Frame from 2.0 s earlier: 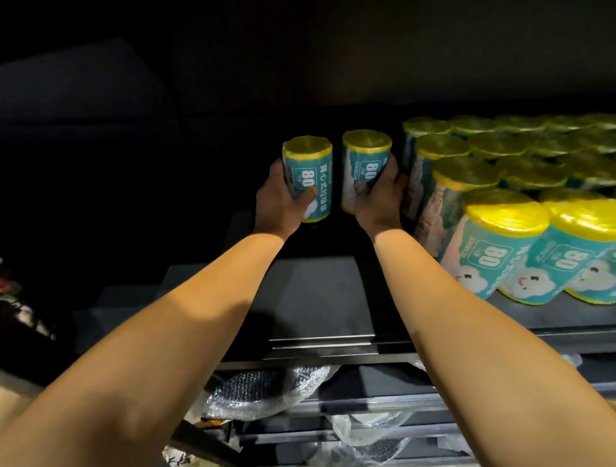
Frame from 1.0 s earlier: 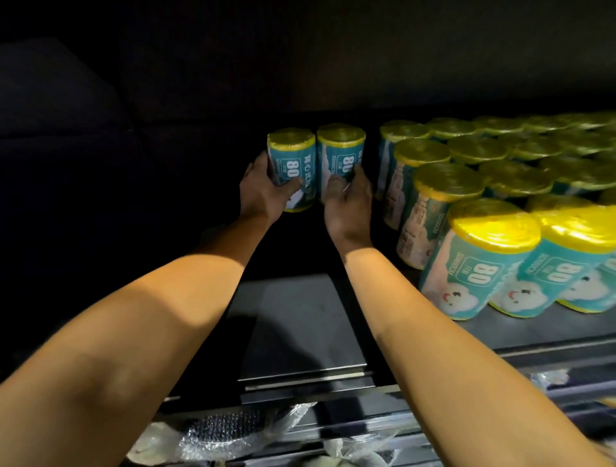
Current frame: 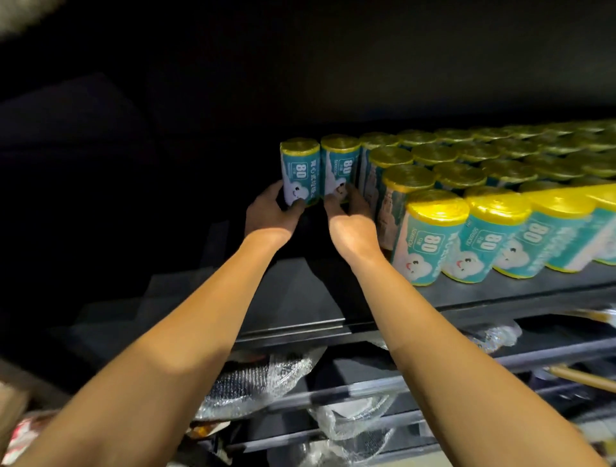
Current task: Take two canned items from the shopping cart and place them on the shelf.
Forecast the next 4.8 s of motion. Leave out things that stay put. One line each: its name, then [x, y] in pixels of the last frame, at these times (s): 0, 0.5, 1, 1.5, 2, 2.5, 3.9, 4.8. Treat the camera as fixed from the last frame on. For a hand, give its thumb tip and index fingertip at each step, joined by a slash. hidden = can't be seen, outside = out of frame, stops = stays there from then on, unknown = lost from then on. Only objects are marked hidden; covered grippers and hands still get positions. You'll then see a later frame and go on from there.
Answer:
left hand: [301, 199]/[281, 180] [361, 283]/[341, 244] outside outside outside outside outside outside
right hand: [327, 193]/[345, 186] [398, 282]/[412, 245] outside outside outside unknown

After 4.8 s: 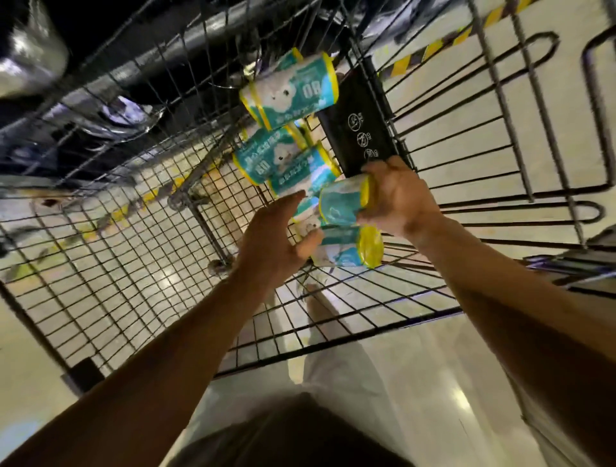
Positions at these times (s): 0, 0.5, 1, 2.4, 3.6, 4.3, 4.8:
teal roll with yellow ends: [345, 200] [282, 210] [246, 198] outside outside outside outside
teal roll with yellow ends: [304, 173] [304, 173] [309, 185] outside outside outside outside
left hand: [318, 235]/[302, 195] [290, 230]/[274, 203] [258, 205]/[240, 194] outside outside outside outside
right hand: [360, 217]/[363, 172] [299, 191]/[311, 172] [299, 164]/[317, 177] outside outside outside outside

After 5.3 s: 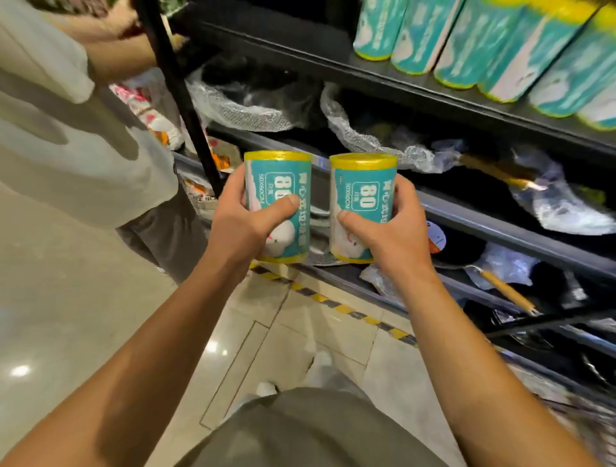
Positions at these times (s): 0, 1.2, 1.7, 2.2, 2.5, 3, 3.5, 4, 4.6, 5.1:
teal roll with yellow ends: [278, 206] outside outside outside outside stops
teal roll with yellow ends: [362, 207] outside outside outside outside outside outside outside outside outside
left hand: [296, 203]/[276, 176] [334, 4]/outside outside outside outside outside outside outside outside [350, 92]/[371, 71]
right hand: [341, 216]/[371, 179] [331, 31]/[375, 10] [325, 26]/outside [325, 25]/[366, 3] [320, 24]/[366, 1] [285, 6]/outside [296, 15]/outside [300, 26]/[326, 18] [303, 24]/[328, 14] [361, 123]/[393, 118]

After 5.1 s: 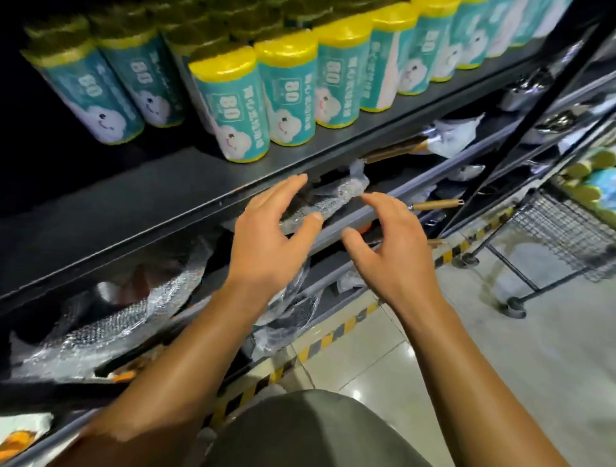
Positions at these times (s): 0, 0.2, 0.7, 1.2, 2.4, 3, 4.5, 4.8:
left hand: [316, 213]/[305, 174] [419, 265]/[406, 221] [571, 296]/[554, 262] outside outside outside outside outside
right hand: [346, 226]/[359, 194] [444, 268]/[456, 240] [607, 302]/outside outside outside outside outside outside

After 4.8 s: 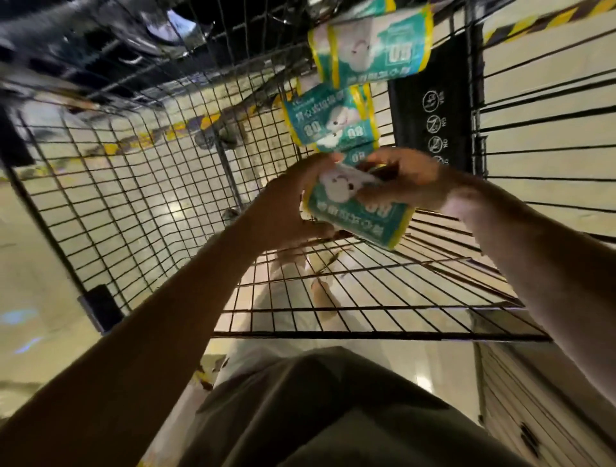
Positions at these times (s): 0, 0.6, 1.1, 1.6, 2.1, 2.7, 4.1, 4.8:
teal roll with yellow ends: [358, 204] [349, 152] [336, 120] [280, 103] [278, 133] outside outside outside
teal roll with yellow ends: [380, 48] [380, 48] [380, 48] [379, 47] [401, 115] [344, 432] outside outside
left hand: [334, 231]/[332, 159] [347, 189]/[307, 141] [319, 115]/[301, 105] [263, 104]/[254, 110] [256, 137]/[254, 147] outside/[222, 424] outside outside
right hand: [352, 206]/[353, 182] [358, 124]/[363, 110] [365, 107]/[360, 92] [369, 26]/[365, 69] [398, 114]/[387, 116] [309, 466]/[332, 390] outside outside

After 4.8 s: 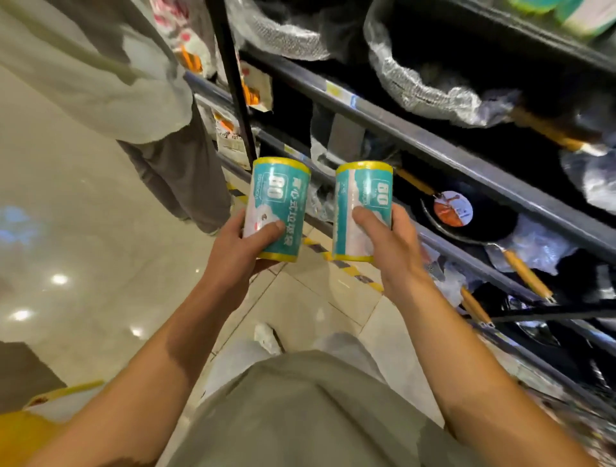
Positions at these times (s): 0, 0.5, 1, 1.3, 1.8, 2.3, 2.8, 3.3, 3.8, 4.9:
teal roll with yellow ends: [276, 209] [273, 77] outside outside outside outside stops
teal roll with yellow ends: [363, 211] [338, 67] outside outside outside outside outside outside outside outside
left hand: [281, 222]/[274, 206] [272, 93]/[271, 84] outside outside outside outside outside outside outside [396, 98]/[427, 80]
right hand: [357, 210]/[366, 204] [332, 74]/[352, 72] outside outside outside outside outside outside outside [401, 118]/[434, 115]

